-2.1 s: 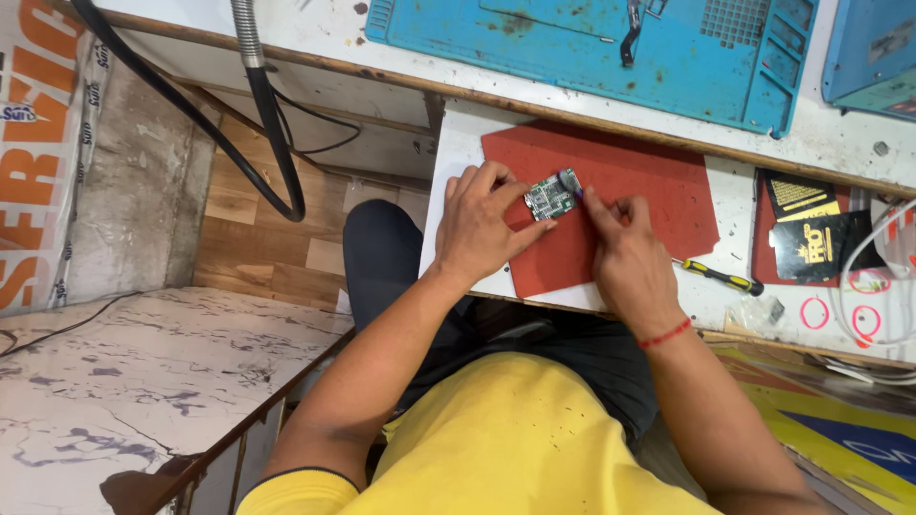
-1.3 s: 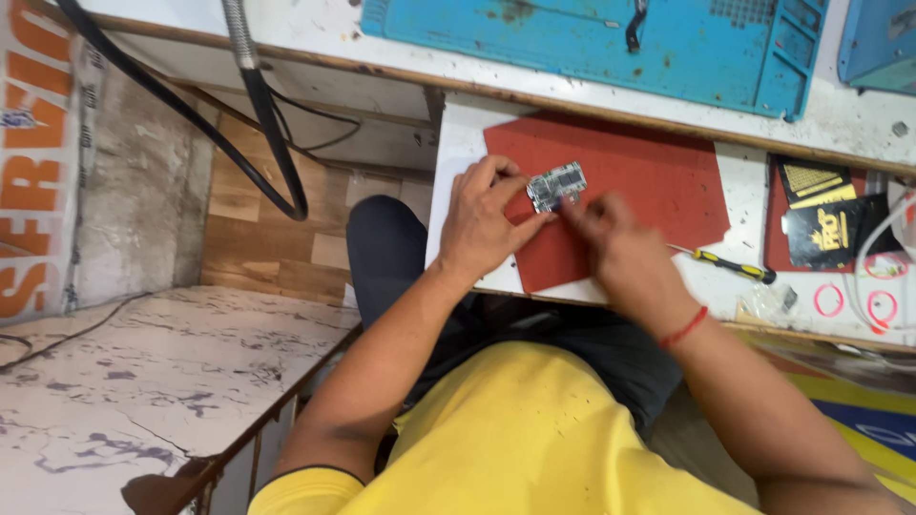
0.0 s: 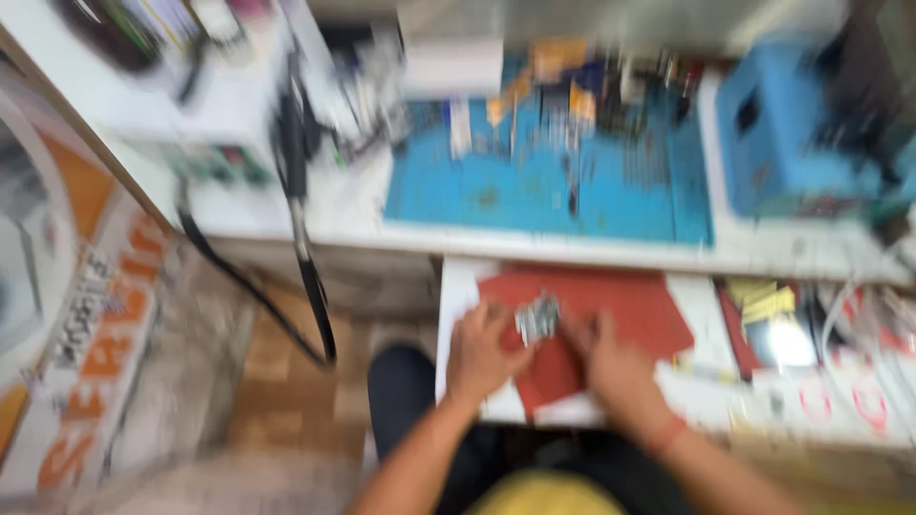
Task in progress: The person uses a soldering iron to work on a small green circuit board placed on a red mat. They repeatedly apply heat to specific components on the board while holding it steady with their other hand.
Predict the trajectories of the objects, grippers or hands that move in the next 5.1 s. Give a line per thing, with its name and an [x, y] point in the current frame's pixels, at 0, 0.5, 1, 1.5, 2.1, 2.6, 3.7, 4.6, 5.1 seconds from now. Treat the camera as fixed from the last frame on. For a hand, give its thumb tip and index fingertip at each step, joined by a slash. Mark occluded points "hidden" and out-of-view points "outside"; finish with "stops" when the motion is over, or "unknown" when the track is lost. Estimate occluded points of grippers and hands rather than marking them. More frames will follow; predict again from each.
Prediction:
small green circuit board: [538, 319] [541, 302] [514, 318] [514, 318] [514, 318] [511, 280] [506, 296] stops
purple-handled toothbrush: hidden [546, 306] [570, 268] [563, 310] [537, 288] [542, 288] [541, 321] [526, 310] [533, 295]
left hand: [537, 348]/[517, 316] [534, 329]/[517, 295] outside/[680, 462] [509, 347]/[484, 308] [701, 513]/[705, 443] [515, 318]/[497, 278] [519, 321]/[498, 296] stops
right hand: [595, 360]/[562, 313] [591, 349]/[558, 305] [603, 316]/[572, 278] [596, 337]/[564, 305] [562, 317]/[542, 283] [572, 330]/[547, 290] [581, 363]/[548, 319] [571, 340]/[537, 305] [569, 341]/[537, 297]

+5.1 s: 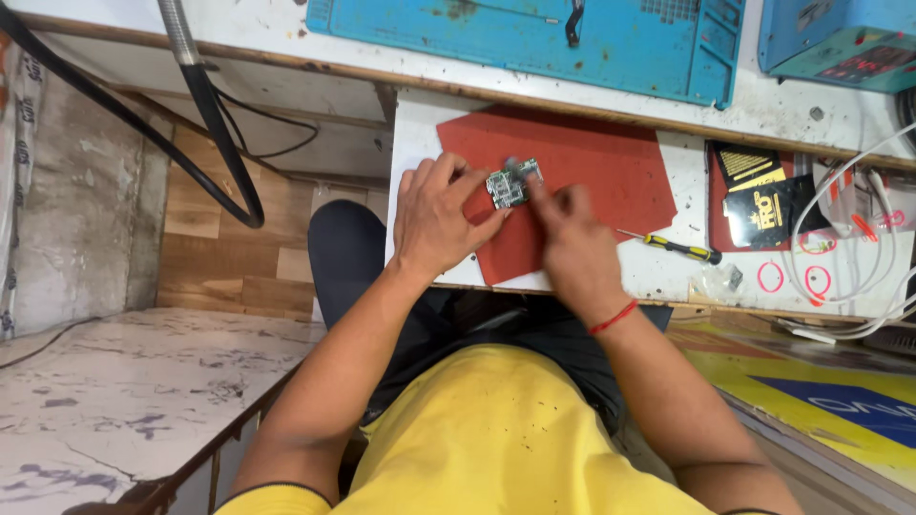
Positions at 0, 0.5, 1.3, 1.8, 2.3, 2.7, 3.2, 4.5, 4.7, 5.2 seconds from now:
small green circuit board: [514, 183] [511, 188] [517, 183] [522, 185] [536, 187] [525, 186] [510, 186] [507, 179] stops
purple-handled toothbrush: [525, 183] [525, 172] [519, 187] [555, 180] [522, 200] [538, 181] [535, 174] [544, 176] [545, 208] [520, 214]
right hand: [560, 237]/[530, 185] [557, 227]/[523, 180] [557, 234]/[526, 186] [572, 208]/[561, 174] [563, 242]/[532, 193] [568, 237]/[537, 195] [558, 222]/[532, 180] [574, 220]/[550, 173] [578, 251]/[563, 217] [561, 254]/[536, 219]

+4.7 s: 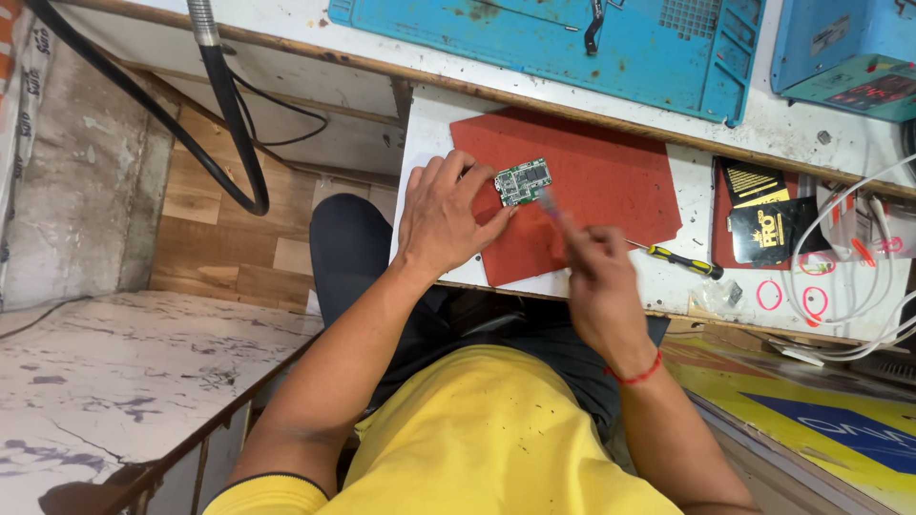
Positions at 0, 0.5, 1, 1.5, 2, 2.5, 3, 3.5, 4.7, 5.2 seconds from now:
purple-handled toothbrush: [555, 215] [530, 220] [530, 189] [547, 190] [546, 176] [510, 185] [541, 186] [533, 198] [529, 206] [543, 178]
left hand: [510, 214]/[492, 177] [509, 213]/[494, 176] [508, 214]/[492, 180] [510, 215]/[493, 173] [512, 220]/[495, 175] [506, 217]/[493, 160] [512, 221]/[497, 182] [515, 223]/[501, 185] [515, 218]/[500, 182] [510, 272]/[482, 288]
right hand: [585, 259]/[573, 225] [567, 261]/[545, 225] [565, 231]/[538, 183] [570, 241]/[540, 198] [572, 228]/[547, 185] [556, 242]/[521, 199] [569, 229]/[545, 184] [571, 239]/[544, 196] [571, 235]/[537, 195] [577, 224]/[543, 183]

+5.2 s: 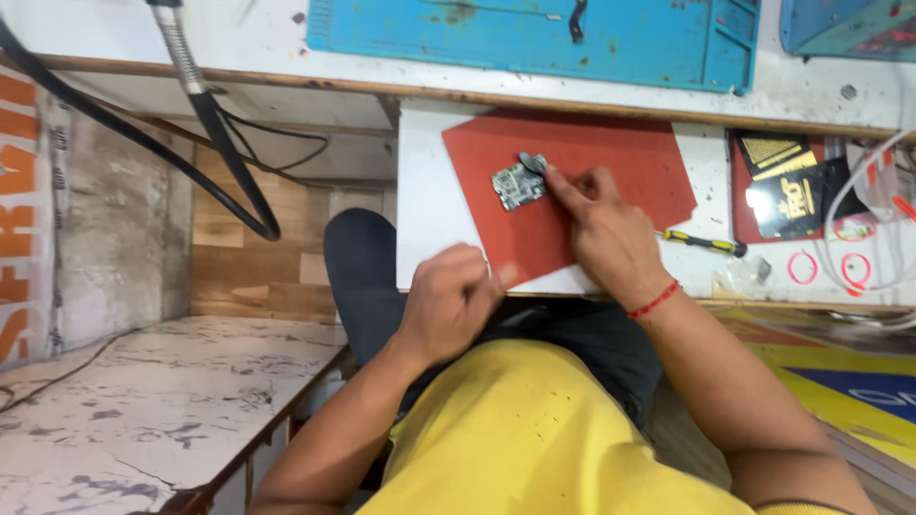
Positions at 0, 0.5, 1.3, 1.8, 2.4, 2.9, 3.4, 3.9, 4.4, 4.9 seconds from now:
purple-handled toothbrush: [544, 172] [535, 187] [550, 171] [550, 163] [531, 182] [542, 179] [550, 149] [520, 166] [542, 170] [545, 159]
left hand: [512, 270]/[486, 288] outside [517, 210]/[496, 172] [517, 209]/[494, 173] [516, 198]/[496, 160] [518, 203]/[499, 163] [514, 201]/[492, 167] [517, 212]/[494, 166] [513, 205]/[492, 162] [510, 209]/[488, 173]

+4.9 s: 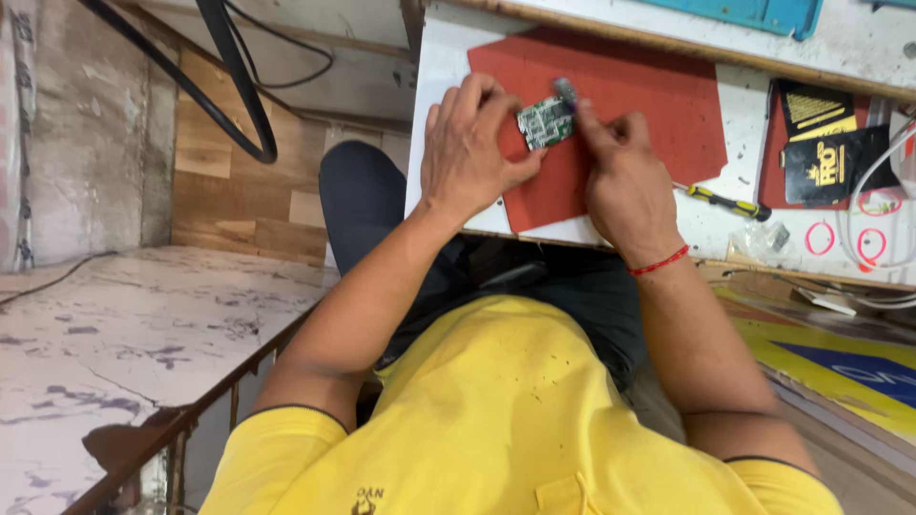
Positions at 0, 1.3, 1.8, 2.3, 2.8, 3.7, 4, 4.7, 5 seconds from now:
purple-handled toothbrush: [577, 106] [585, 126] [578, 118] [554, 152] [549, 142] [578, 123] [574, 138] [577, 146] [593, 112]
right hand: [600, 163]/[573, 112] [610, 187]/[585, 128] [610, 180]/[581, 125] [605, 176]/[564, 136] [589, 187]/[560, 136] [606, 190]/[582, 140] [613, 185]/[588, 132] [607, 186]/[583, 136] [615, 170]/[600, 118]

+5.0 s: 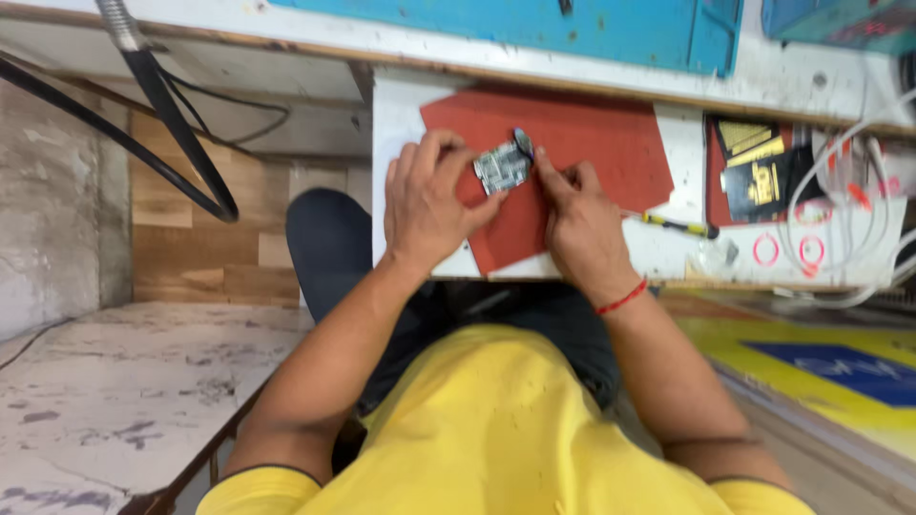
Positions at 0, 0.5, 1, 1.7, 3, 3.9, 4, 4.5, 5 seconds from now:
purple-handled toothbrush: [532, 153] [526, 151] [532, 146] [498, 173] [496, 175] [499, 193] [492, 173] [492, 184] [501, 162]
left hand: [495, 201]/[475, 165] [487, 204]/[470, 165] [488, 205]/[466, 169] [492, 196]/[472, 154] [486, 193]/[468, 153] [480, 198]/[459, 150] [476, 198]/[457, 146] [483, 196]/[466, 150] [486, 195]/[462, 151]
right hand: [559, 206]/[540, 159] [551, 207]/[520, 163] [555, 194]/[526, 149] [546, 205]/[513, 162] [542, 219]/[507, 173] [542, 231]/[502, 185] [525, 219]/[490, 176] [540, 216]/[503, 175] [535, 197]/[508, 155]

